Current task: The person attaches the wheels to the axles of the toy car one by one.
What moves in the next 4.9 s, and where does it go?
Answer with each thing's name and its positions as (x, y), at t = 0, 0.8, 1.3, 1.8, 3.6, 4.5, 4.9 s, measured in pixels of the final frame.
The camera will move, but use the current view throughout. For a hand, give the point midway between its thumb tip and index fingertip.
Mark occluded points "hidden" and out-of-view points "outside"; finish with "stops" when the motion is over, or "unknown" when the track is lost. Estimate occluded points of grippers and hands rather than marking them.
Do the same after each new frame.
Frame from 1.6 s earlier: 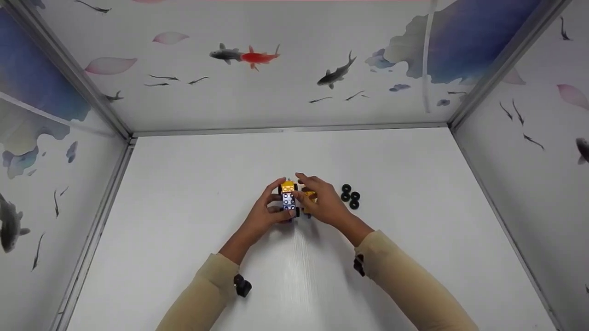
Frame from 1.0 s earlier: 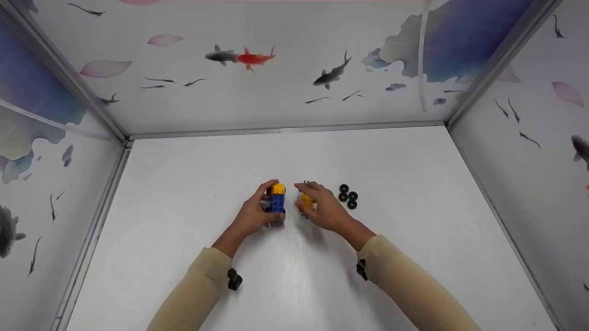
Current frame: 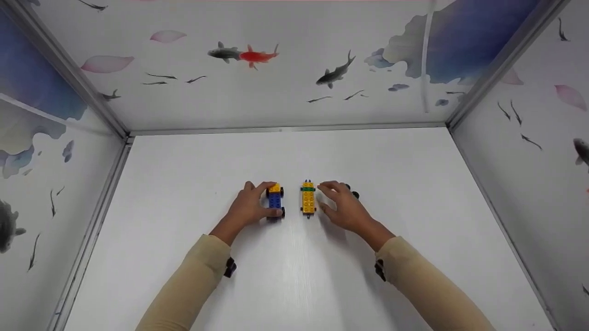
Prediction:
left hand: (284, 198) (284, 198) (284, 198) (284, 197) (317, 199) stops
right hand: (322, 197) (313, 210) (314, 209) (313, 208) (319, 205) (325, 204) (338, 200)

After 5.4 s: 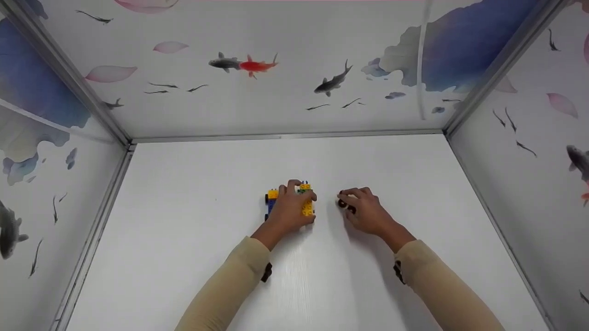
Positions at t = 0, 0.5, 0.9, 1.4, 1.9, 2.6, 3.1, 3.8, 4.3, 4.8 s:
black toy wheel: (352, 201) (352, 201) (352, 201) (353, 202) (357, 202) (339, 198) (321, 192) (316, 193) stops
left hand: (321, 208) (325, 206) (318, 197) (311, 188) (309, 192) (309, 196) stops
right hand: (346, 204) (352, 202) (355, 205) (357, 206) (361, 205) (341, 200) (323, 195) (320, 194) stops

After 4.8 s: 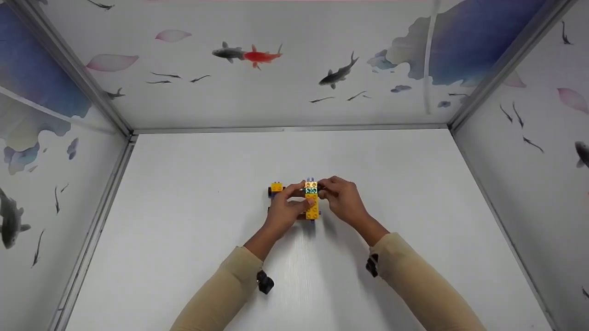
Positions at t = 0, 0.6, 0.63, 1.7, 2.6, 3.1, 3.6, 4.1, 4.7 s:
black toy wheel: hidden hidden hidden hidden (347, 188) (361, 197) (362, 196) (347, 194) (329, 203)
left hand: (314, 191) (317, 197) (317, 198) (316, 203) (313, 202) stops
right hand: (321, 189) (320, 191) (320, 191) (331, 194) (358, 197) (363, 200) (362, 196) (349, 197) (330, 207)

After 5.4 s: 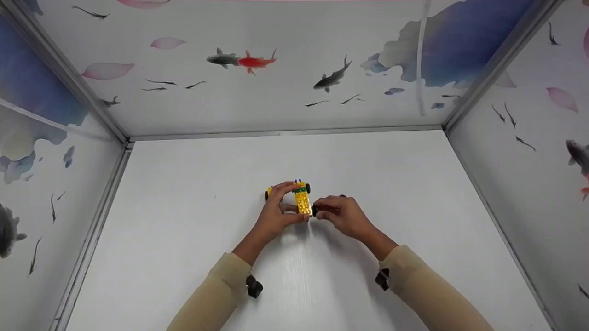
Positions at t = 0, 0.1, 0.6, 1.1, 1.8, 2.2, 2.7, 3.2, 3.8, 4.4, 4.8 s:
yellow toy car chassis with green stripe: (303, 199) (303, 199) (302, 199) (304, 199) (305, 201) (303, 200) (307, 205) (312, 209) (309, 206) stops
black toy wheel: (308, 188) (308, 188) (309, 188) (310, 187) (311, 190) (310, 189) (316, 194) (318, 198) (320, 203) (319, 209) (315, 214)
black toy wheel: (315, 211) (315, 211) (314, 211) (315, 211) (315, 213) (313, 213) (316, 217) (317, 222) (306, 220) (295, 212) (294, 207)
left hand: (309, 201) (309, 201) (309, 202) (311, 202) (313, 203) (308, 196) (312, 198) (315, 201) (303, 198) (300, 191) (300, 186)
right hand: (318, 211) (318, 212) (316, 210) (316, 210) (315, 213) (314, 210) (315, 188) (313, 190) (319, 189) (320, 198) (320, 205)

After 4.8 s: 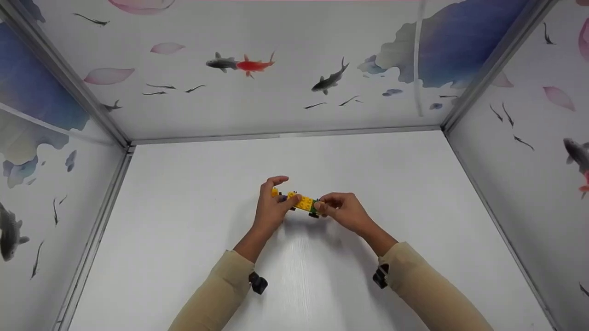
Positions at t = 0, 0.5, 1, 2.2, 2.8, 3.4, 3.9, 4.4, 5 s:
black toy wheel: (314, 215) (303, 222) (296, 222) (296, 217) hidden hidden hidden hidden hidden
black toy wheel: (293, 208) (293, 202) (294, 196) (297, 193) (292, 193) (288, 192) (288, 192) (289, 193) (293, 193)
black toy wheel: hidden (350, 207) (350, 207) (350, 207) (350, 207) (350, 207) (353, 208) (347, 202) (326, 196)
left hand: (299, 188) (303, 186) (310, 194) (312, 195) (307, 195) stops
right hand: (319, 206) (317, 220) (310, 226) (312, 221) (319, 218) (345, 209) (352, 210) (346, 204) (327, 199)

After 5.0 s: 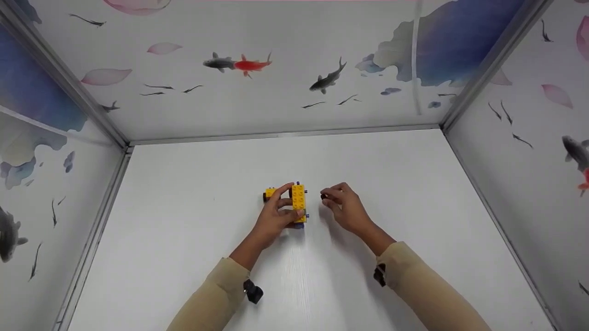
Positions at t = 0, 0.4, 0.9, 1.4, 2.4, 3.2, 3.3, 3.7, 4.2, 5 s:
black toy wheel: (324, 196) (317, 192) (313, 193) (312, 193) (312, 195) (307, 193) stops
black toy wheel: hidden hidden hidden hidden hidden (339, 200) (340, 201) (343, 205) (335, 206) (314, 213)
right hand: (326, 199) (318, 195) (315, 194) (316, 193) (314, 196) (342, 204) (343, 206) (346, 209) (336, 209) (315, 216)

